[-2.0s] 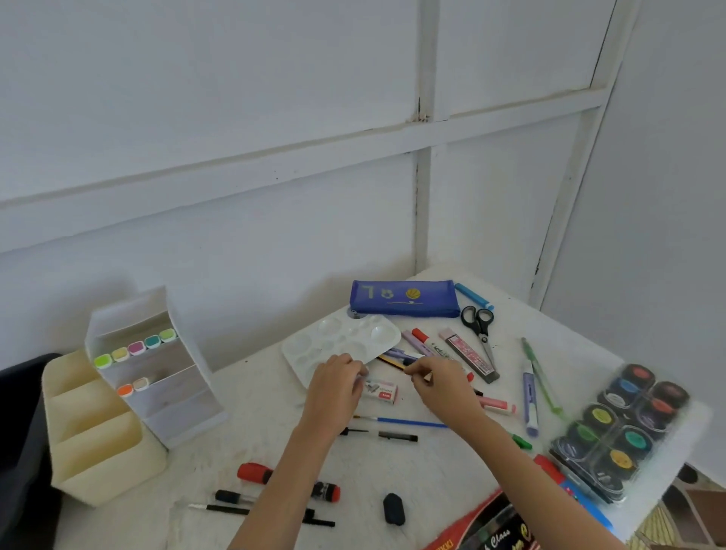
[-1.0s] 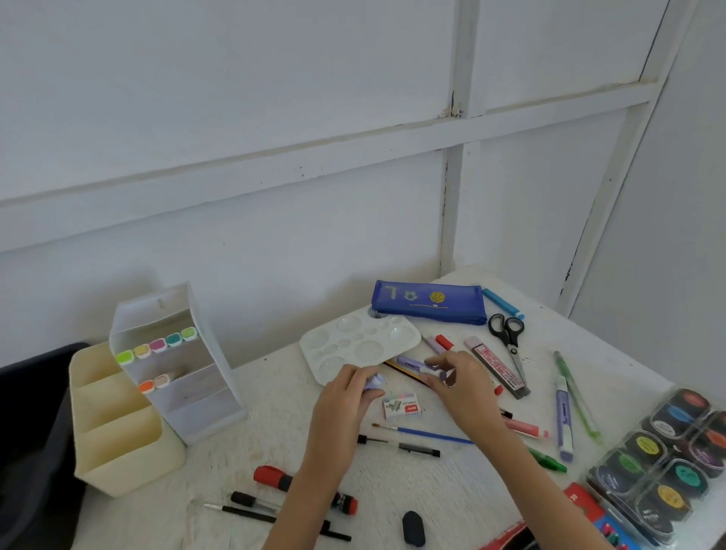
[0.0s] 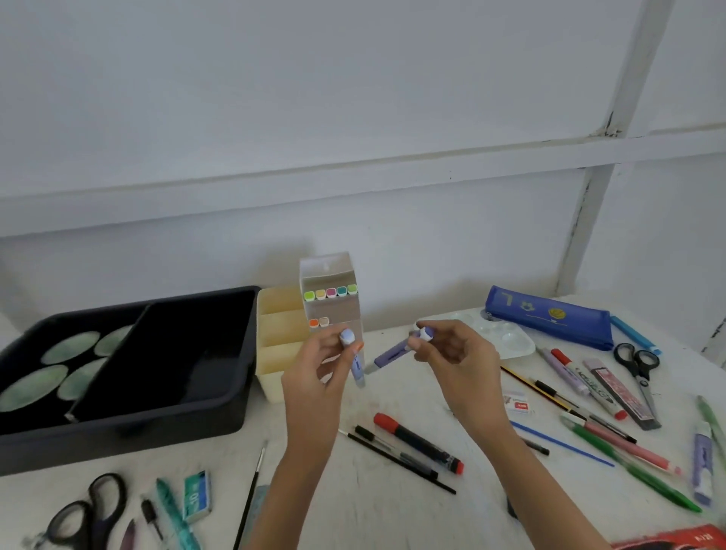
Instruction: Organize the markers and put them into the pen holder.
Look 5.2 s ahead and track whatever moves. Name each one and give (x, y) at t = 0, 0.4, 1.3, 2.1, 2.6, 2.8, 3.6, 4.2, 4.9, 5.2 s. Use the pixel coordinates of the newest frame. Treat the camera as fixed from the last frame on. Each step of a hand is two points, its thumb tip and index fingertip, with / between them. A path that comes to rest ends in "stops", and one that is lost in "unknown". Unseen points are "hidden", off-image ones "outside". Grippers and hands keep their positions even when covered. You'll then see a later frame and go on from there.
pale periwinkle marker: (354, 357) (319, 323) hidden hidden hidden (336, 320) stops
blue-violet marker: (398, 350) (370, 317) (353, 317) (346, 319) stops
coral pink marker: (632, 449) (632, 449) (632, 449) (632, 449) (632, 449) (632, 449) (632, 449) (602, 408) (473, 336) (410, 326)
left hand: (356, 343)/(351, 328) (322, 330)/(316, 308) (336, 353)/(342, 330) (328, 362)/(338, 341) (341, 334)/(346, 302) (391, 373)/(398, 336) (540, 414)/(527, 380) (546, 415)/(526, 381) (388, 348)/(396, 324) (288, 273)/(293, 258)
right hand: (412, 338)/(419, 325) (380, 329)/(385, 318) (355, 324)/(351, 307) (358, 323)/(344, 313) (370, 363)/(361, 315) (424, 391)/(412, 348) (684, 475)/(661, 431) (619, 409)/(628, 410) (494, 331)/(498, 330) (418, 330)/(425, 326)

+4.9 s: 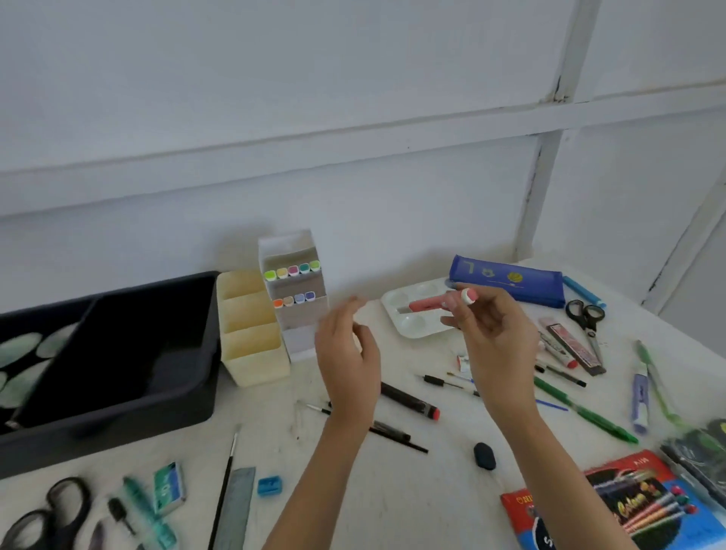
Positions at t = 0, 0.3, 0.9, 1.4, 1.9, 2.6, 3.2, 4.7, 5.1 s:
coral pink marker: (437, 302) (375, 297) (327, 298) (324, 293) stops
light lilac marker: (548, 349) (548, 349) (548, 349) (548, 349) (548, 349) (548, 349) (548, 349) (512, 299) (435, 312)
dark purple marker: (641, 398) (641, 398) (641, 398) (641, 398) (641, 398) (641, 398) (652, 372) (583, 329) (467, 323)
left hand: (355, 321)/(362, 297) (246, 252)/(251, 236) (263, 246)/(280, 239) (263, 248)/(278, 236) (268, 246)/(273, 232) (398, 331)/(414, 315) (543, 366)/(559, 355) (507, 300)/(500, 290) (423, 297)/(419, 291)
right hand: (456, 295)/(459, 293) (383, 300)/(390, 295) (329, 304)/(319, 293) (324, 297)/(317, 286) (339, 315)/(312, 265) (450, 367)/(434, 359) (650, 407)/(647, 384) (596, 305)/(597, 306) (481, 286)/(475, 287)

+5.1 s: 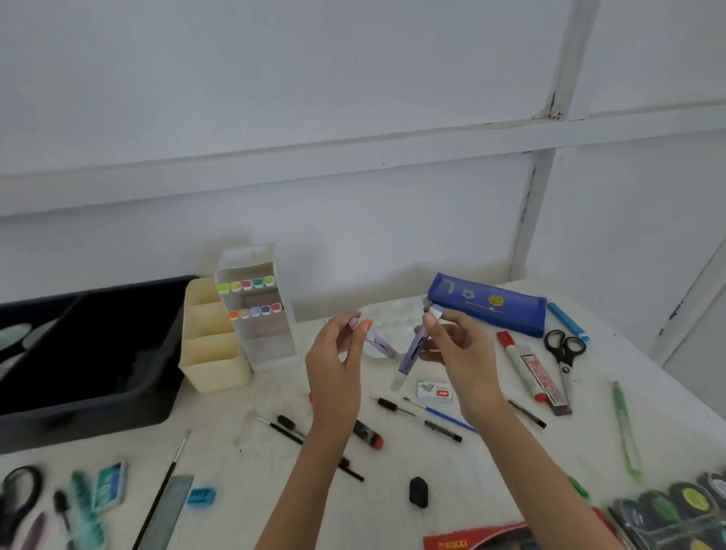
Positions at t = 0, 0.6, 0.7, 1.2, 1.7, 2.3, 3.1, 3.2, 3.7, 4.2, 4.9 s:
light lilac marker: (374, 338) (235, 346) (230, 348) hidden hidden hidden hidden hidden hidden hidden (244, 338)
dark purple marker: (413, 350) (250, 342) (244, 339) (231, 337) (256, 337) (255, 334) hidden hidden hidden hidden (255, 336)
left hand: (363, 322)/(363, 314) (228, 350)/(236, 341) (224, 351)/(236, 346) (248, 346)/(250, 338) (248, 365)/(254, 341) (227, 291)/(234, 260) (228, 284)/(237, 261) (229, 285)/(237, 261) (229, 283)/(237, 259) (267, 301)/(259, 265) (506, 355)/(488, 330)
right hand: (427, 314)/(426, 313) (277, 346)/(280, 338) (270, 350)/(273, 339) (260, 347)/(245, 337) (271, 341)/(265, 331) (254, 338)/(263, 329) (245, 332)/(256, 333) (245, 332)/(257, 335) (242, 331)/(250, 330) (288, 372)/(283, 348) (583, 379)/(565, 379)

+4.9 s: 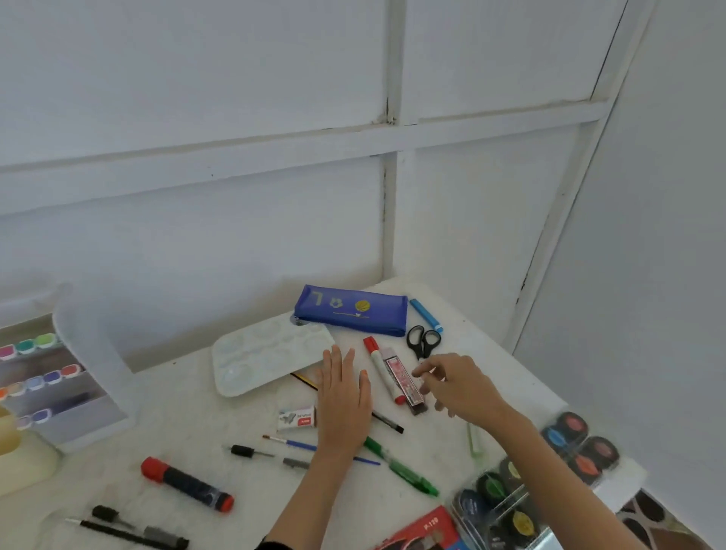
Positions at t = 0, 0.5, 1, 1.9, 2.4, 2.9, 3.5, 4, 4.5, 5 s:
sky blue marker: (425, 314) (423, 312) (428, 294) (219, 387) (41, 430) (58, 410) stops
black marker with red cap: (187, 484) (187, 484) (187, 484) (187, 484) (187, 484) (187, 484) (187, 484) (187, 484) (187, 484) (204, 467)
left hand: (361, 365)/(347, 341) (368, 369)/(350, 340) (372, 367)/(353, 338) (73, 392)/(90, 359) outside outside outside outside (93, 480)/(102, 443) (153, 535)/(157, 496)
right hand: (428, 375)/(413, 378) (434, 316)/(442, 321) (433, 302)/(439, 304) (229, 364)/(236, 359) (42, 448)/(46, 440) (59, 416)/(42, 413) (30, 412)/(42, 397) (55, 440)/(62, 399) (176, 500)/(153, 496) (195, 492)/(204, 466)

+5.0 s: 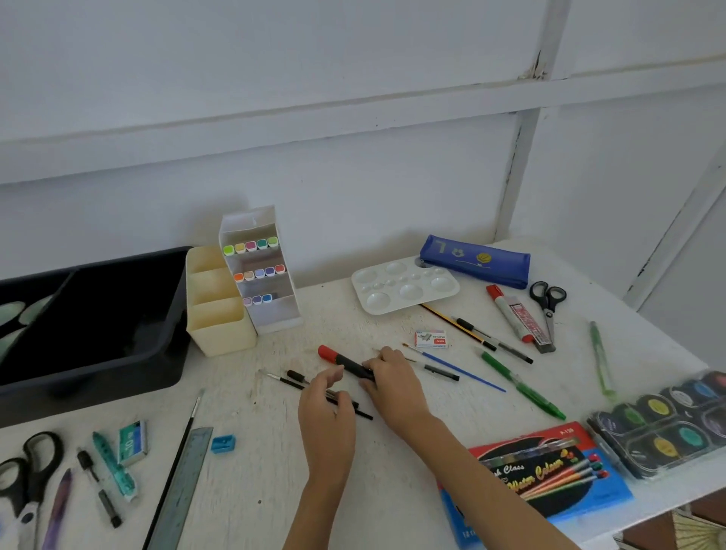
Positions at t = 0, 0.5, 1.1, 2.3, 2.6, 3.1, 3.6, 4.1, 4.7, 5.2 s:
black marker with red cap: (353, 365) (487, 325) (565, 330) (262, 414) (146, 483) outside outside outside (202, 259) (211, 277)
white marker with red cap: (509, 313) (509, 313) (501, 301) (159, 430) (16, 548) outside outside outside (120, 286) (184, 284)
grey marker with black cap: outside outside outside outside outside outside outside outside (191, 262) (201, 280)
left hand: (341, 391)/(344, 365) (447, 342)/(450, 330) (521, 311)/(509, 301) (159, 434)/(185, 429) (0, 546)/(48, 537) outside outside outside (124, 282)/(103, 269) (181, 292)/(181, 279)
right hand: (361, 374)/(362, 359) (493, 338)/(494, 335) (561, 339)/(566, 330) (236, 422)/(234, 435) (94, 508)/(99, 499) outside outside outside (182, 268)/(194, 263) (202, 284)/(202, 276)

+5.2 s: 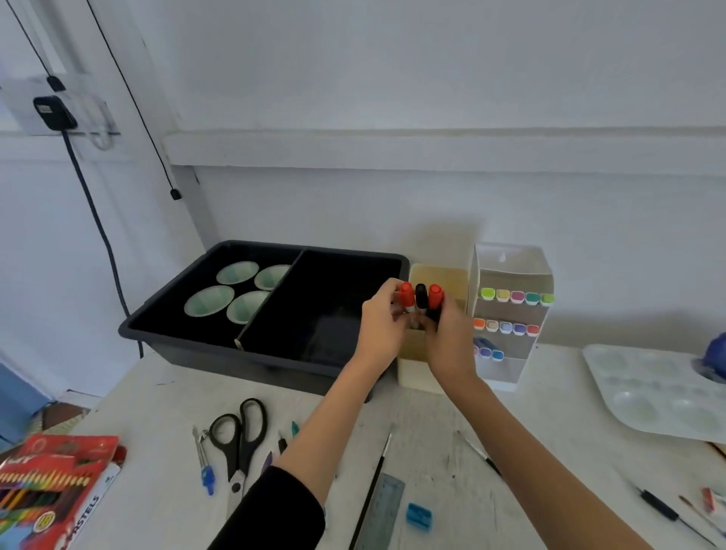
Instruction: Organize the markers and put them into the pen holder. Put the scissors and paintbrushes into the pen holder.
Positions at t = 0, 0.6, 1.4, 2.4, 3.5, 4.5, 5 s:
black marker with red cap: (434, 304) (432, 320) stops
large black-handled scissors: (238, 459) (238, 459) (237, 469) (630, 495) outside (393, 259) (397, 220)
small black-handled scissors: hidden hidden hidden outside outside (538, 281) (470, 232)
left hand: (405, 314)/(412, 301) (327, 394)/(330, 370) (242, 498)/(208, 484) (643, 533)/(629, 521) outside (421, 242)/(408, 227) (406, 206)/(387, 189)
right hand: (427, 311)/(426, 301) (389, 373)/(388, 332) (369, 508)/(350, 474) outside outside (527, 250)/(531, 242) (472, 217)/(475, 212)

